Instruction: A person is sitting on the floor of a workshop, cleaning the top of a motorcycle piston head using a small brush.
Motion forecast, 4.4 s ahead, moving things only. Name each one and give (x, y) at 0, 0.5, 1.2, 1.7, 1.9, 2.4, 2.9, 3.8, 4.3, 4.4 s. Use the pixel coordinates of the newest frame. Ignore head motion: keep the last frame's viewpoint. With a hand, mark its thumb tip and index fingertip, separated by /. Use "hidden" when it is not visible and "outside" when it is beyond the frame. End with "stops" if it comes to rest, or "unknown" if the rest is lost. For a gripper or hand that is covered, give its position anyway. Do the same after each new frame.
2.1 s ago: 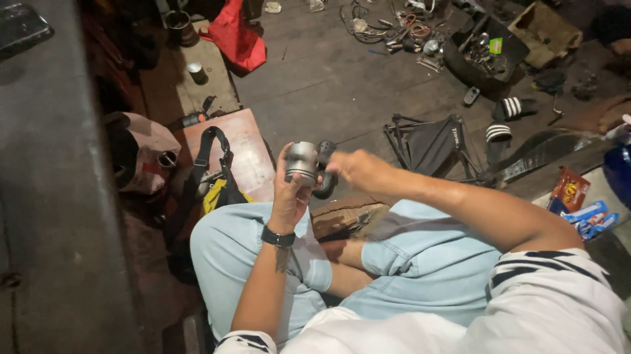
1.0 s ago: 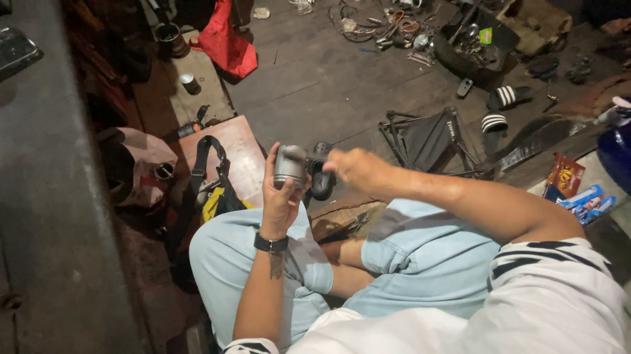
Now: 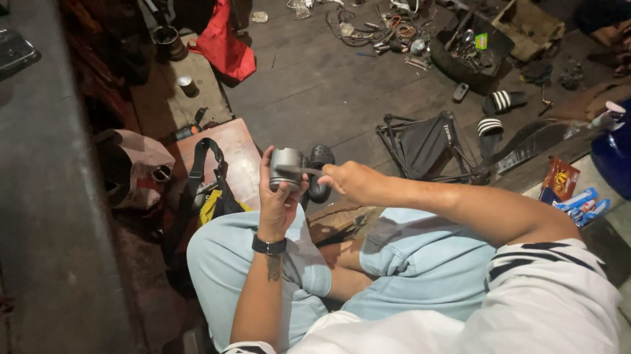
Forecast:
small gray brush: (305, 170) (311, 157) (310, 165) (309, 165) (307, 179) (313, 160) (309, 171) (309, 166) stops
left hand: (281, 183)/(269, 148) (279, 186)/(271, 148) (289, 191)/(271, 148) (316, 191)/(283, 150) (316, 191)/(285, 151) (311, 188)/(283, 150) stops
right hand: (321, 178)/(329, 182) (326, 162)/(336, 170) (326, 170)/(339, 177) (324, 167)/(337, 178) (325, 182)/(338, 188) (326, 170)/(343, 177) (322, 177)/(336, 183) (326, 171)/(336, 181) stops

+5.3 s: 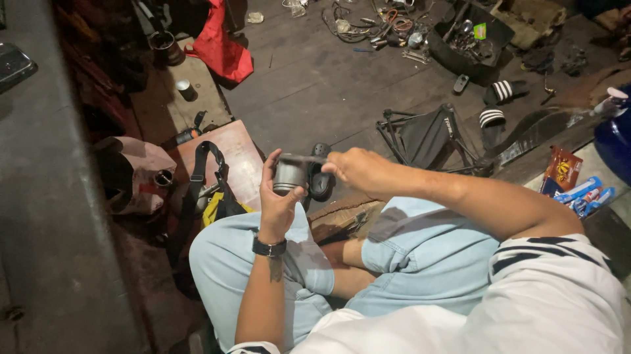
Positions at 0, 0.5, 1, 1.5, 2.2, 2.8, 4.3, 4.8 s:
small gray brush: (310, 159) (302, 176) (308, 163) (309, 156) (303, 174) (301, 178) (306, 163) (304, 172)
right hand: (323, 164)/(338, 176) (320, 179)/(327, 186) (323, 169)/(334, 176) (326, 162)/(339, 169) (322, 175)/(335, 184) (323, 182)/(335, 189) (323, 168)/(336, 177) (322, 177)/(334, 180)

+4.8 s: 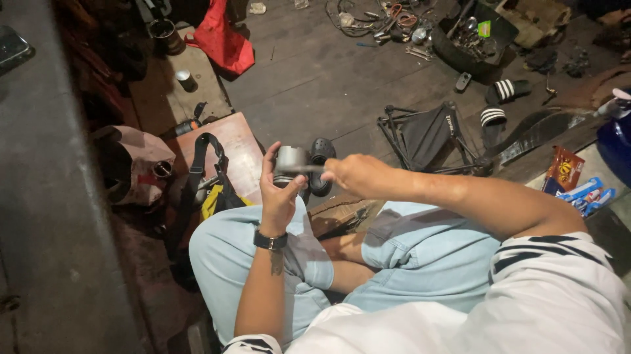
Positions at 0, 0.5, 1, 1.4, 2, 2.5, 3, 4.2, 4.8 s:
small gray brush: (307, 168) (313, 149) (304, 173) (309, 153) (308, 166) (313, 151) (306, 165) (306, 169) (305, 174)
right hand: (324, 173)/(336, 177) (331, 158)/(343, 159) (323, 178)/(324, 179) (327, 161)/(336, 168) (323, 171)/(338, 176) (325, 162)/(343, 169) (326, 167)/(333, 172) (326, 174)/(334, 174) (326, 177)/(331, 175)

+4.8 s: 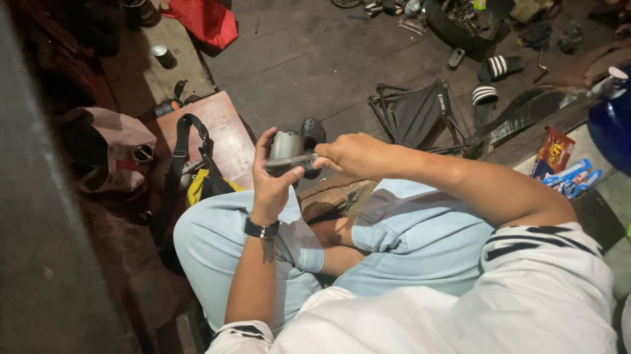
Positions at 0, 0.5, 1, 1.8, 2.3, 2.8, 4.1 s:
small gray brush: (296, 159) (306, 140) (297, 159) (307, 140) (305, 138) (299, 154) (302, 144)
right hand: (318, 162)/(323, 160) (328, 147)/(333, 142) (320, 160)/(323, 157) (328, 145)/(334, 144) (324, 148)/(333, 147) (318, 160)/(332, 162) (321, 151)/(327, 155)

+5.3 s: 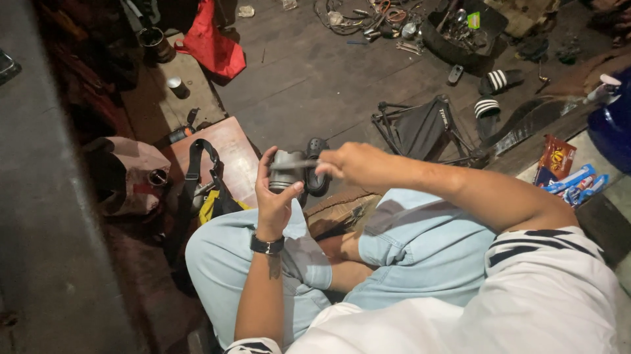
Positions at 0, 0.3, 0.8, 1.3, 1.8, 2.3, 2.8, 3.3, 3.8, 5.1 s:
small gray brush: (302, 164) (303, 162) (304, 174) (319, 173) (313, 151) (303, 173) (304, 175) (304, 172) (307, 158) (308, 162)
left hand: (304, 183)/(275, 149) (304, 184)/(275, 149) (308, 188)/(276, 150) (313, 195)/(286, 151) (308, 192)/(281, 151) (302, 187)/(272, 149) (304, 187)/(271, 150) (304, 188)/(270, 150) (303, 188)/(269, 150) (312, 190)/(276, 151)
right hand: (321, 170)/(328, 173) (320, 171)/(333, 175) (325, 179)/(337, 181) (339, 175)/(346, 181) (331, 159)/(338, 165) (323, 176)/(330, 181) (324, 181)/(332, 184) (322, 176)/(332, 184) (323, 165)/(342, 172) (328, 166)/(339, 172)

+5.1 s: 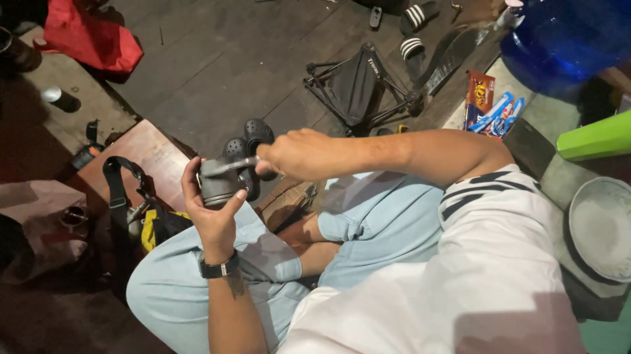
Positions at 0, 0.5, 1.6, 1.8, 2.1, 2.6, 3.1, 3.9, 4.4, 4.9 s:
small gray brush: (238, 165) (236, 182) (229, 184) (229, 165) (229, 164) (232, 161) (236, 162) (237, 164) (240, 158) (241, 153)
left hand: (251, 194)/(196, 162) (250, 192)/(195, 161) (246, 190)/(194, 158) (247, 191)/(196, 158) (251, 193)/(200, 161) (241, 190)/(196, 159) (236, 189)/(192, 161) (231, 189)/(195, 162) (227, 191)/(193, 168) (213, 190)/(193, 165)
right hand: (261, 164)/(277, 165) (262, 182)/(273, 177) (255, 182)/(263, 178) (253, 170)/(264, 163) (250, 169)/(268, 168) (250, 163)/(273, 164) (256, 163)/(278, 164) (256, 169)/(277, 168) (257, 161)/(277, 164) (256, 159)/(275, 159)

